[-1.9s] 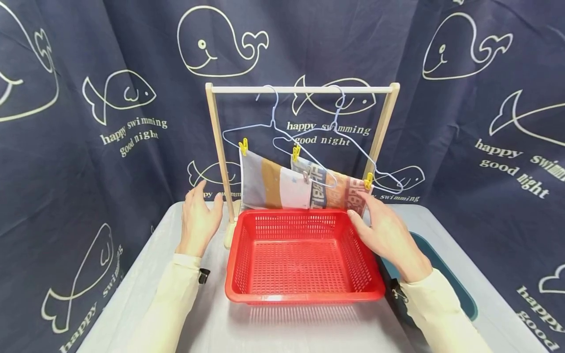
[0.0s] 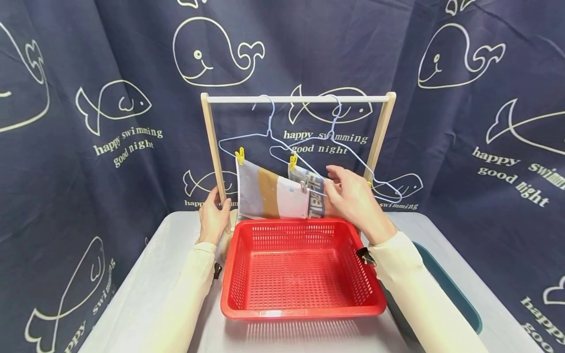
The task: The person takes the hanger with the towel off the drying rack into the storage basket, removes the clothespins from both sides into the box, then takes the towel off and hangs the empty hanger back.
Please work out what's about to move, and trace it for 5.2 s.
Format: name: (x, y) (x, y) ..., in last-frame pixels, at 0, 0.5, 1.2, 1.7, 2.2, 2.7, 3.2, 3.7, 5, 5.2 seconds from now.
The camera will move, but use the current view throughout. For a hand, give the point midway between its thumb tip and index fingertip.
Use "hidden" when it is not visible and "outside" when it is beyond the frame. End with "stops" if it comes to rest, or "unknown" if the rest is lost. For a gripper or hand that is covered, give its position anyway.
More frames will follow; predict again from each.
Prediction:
light blue wire hanger: (269, 136) (269, 136) (269, 136) (270, 137) (271, 136) (271, 132) (277, 123) (280, 123) (307, 116) (309, 127)
gray, tan and white striped towel: (272, 195) (272, 195) (272, 195) (274, 196) (276, 195) (277, 193) (280, 190) (282, 191) (296, 205) (299, 213)
gray clothespin: (304, 186) (304, 186) (303, 187) (306, 186) (309, 183) (312, 178) (317, 173) (322, 174) (355, 181) (360, 187)
yellow clothespin: (240, 156) (240, 156) (240, 156) (242, 157) (243, 159) (243, 156) (245, 149) (246, 150) (253, 149) (254, 161)
right hand: (333, 175) (324, 171) (318, 169) (320, 168) (321, 167) (325, 163) (332, 156) (339, 157) (377, 159) (381, 166)

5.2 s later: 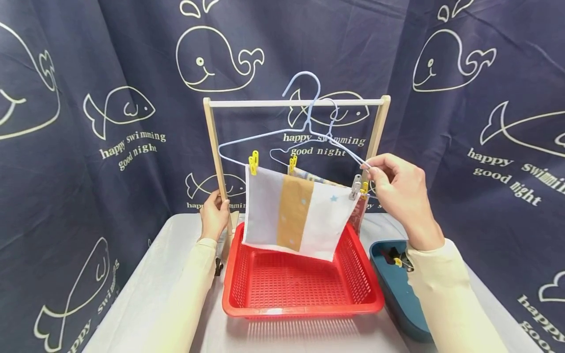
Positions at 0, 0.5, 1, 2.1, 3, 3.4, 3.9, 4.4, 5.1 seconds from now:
light blue wire hanger: (306, 129) (307, 149) (303, 162) (299, 177) (295, 190) (293, 194) (293, 196) (292, 195) (288, 191)
gray, tan and white striped towel: (298, 213) (302, 233) (302, 237) (299, 249) (296, 255) (294, 262) (294, 264) (293, 261) (291, 258)
gray clothespin: (356, 186) (360, 199) (358, 207) (352, 217) (347, 226) (345, 231) (344, 233) (343, 231) (341, 223)
yellow clothespin: (254, 163) (255, 185) (255, 196) (252, 208) (249, 224) (247, 233) stops
left hand: (230, 196) (230, 195) (230, 197) (211, 191) (252, 202) (252, 210) (251, 213) (249, 213) (246, 210)
right hand: (375, 166) (380, 178) (375, 187) (368, 201) (361, 211) (357, 213) (355, 214) (356, 211) (356, 217)

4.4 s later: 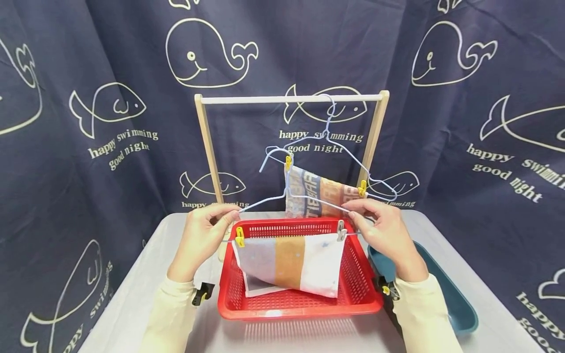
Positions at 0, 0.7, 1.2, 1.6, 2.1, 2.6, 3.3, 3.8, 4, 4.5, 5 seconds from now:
right hand: (353, 211) (354, 216) (343, 222) (343, 224) (342, 228) (344, 227) (345, 223) (347, 223) stops

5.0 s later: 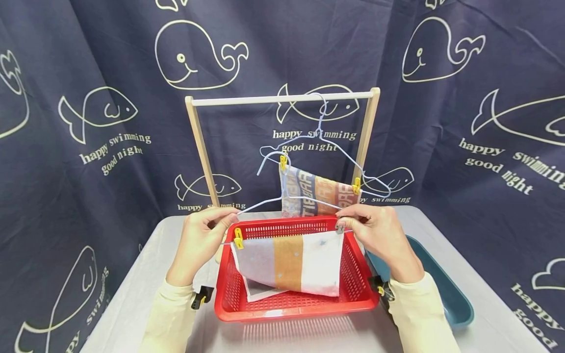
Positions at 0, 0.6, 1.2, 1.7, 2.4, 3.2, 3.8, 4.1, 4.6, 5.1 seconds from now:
gray clothespin: (340, 227) (346, 218) (351, 211) (370, 209) (393, 214) (398, 232) (399, 244) (399, 244) (377, 268) (377, 268)
right hand: (344, 220) (353, 216) (358, 207) (378, 205) (398, 213) (402, 231) (402, 245) (402, 245) (402, 247) (401, 240)

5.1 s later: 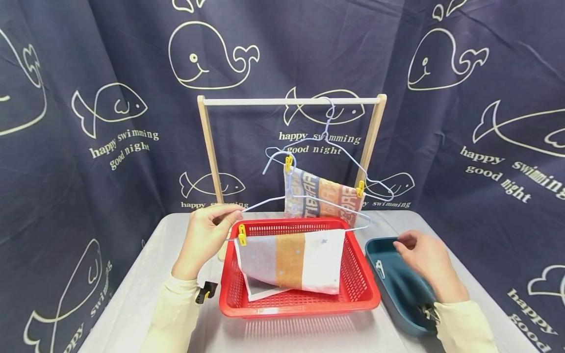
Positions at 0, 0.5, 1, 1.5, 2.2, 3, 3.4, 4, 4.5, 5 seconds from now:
right hand: (403, 243) (407, 227) (400, 211) (375, 206) (350, 207) (346, 211) (347, 212) (349, 211) (349, 210) (353, 208)

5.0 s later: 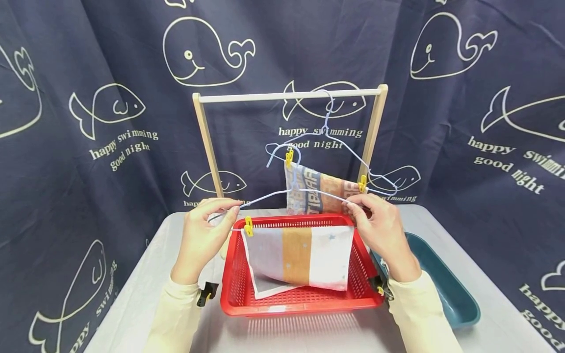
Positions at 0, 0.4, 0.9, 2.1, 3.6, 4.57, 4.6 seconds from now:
yellow clothespin: (249, 227) (250, 224) (251, 224) (250, 228) (247, 227) (239, 211) (238, 211)
left hand: (243, 206) (246, 211) (254, 219) (258, 228) (251, 222) (243, 210) (242, 209)

